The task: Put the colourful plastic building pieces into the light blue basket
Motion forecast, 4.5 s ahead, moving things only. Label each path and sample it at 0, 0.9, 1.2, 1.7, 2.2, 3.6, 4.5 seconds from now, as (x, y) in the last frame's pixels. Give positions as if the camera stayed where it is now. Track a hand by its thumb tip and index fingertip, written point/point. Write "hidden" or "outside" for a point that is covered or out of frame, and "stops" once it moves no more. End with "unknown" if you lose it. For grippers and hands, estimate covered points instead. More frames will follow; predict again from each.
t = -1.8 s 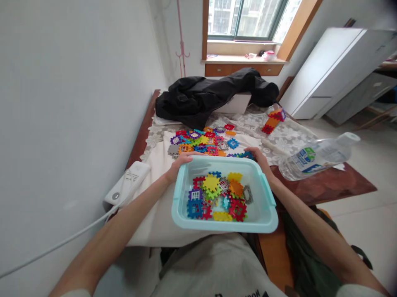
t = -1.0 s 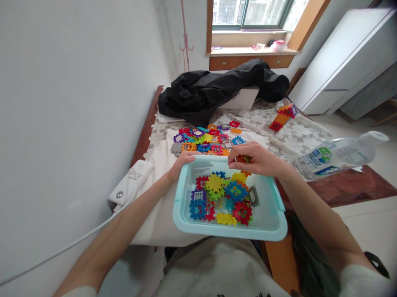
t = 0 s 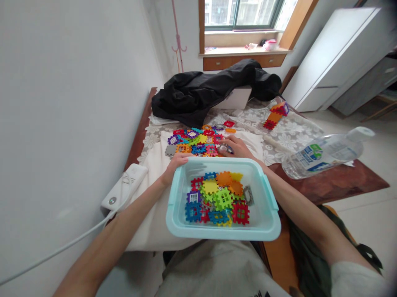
handful of grey, purple and green building pieces: (225, 149) (224, 151) (224, 152) (231, 147) (235, 145) (243, 155) (239, 155)

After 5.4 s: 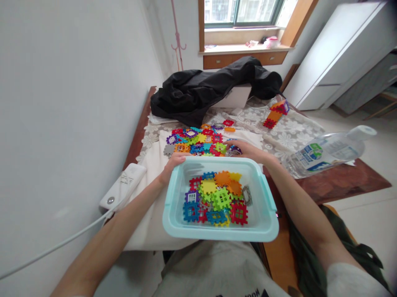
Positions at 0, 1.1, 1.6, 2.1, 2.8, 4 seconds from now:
handful of grey, purple and green building pieces: (234, 149) (232, 150) (236, 140) (205, 202) stops
right hand: (231, 157)/(223, 148) (235, 156)/(230, 151) (236, 142)/(237, 136) (231, 181)/(214, 170) (217, 152)/(215, 141) (216, 152)/(212, 144)

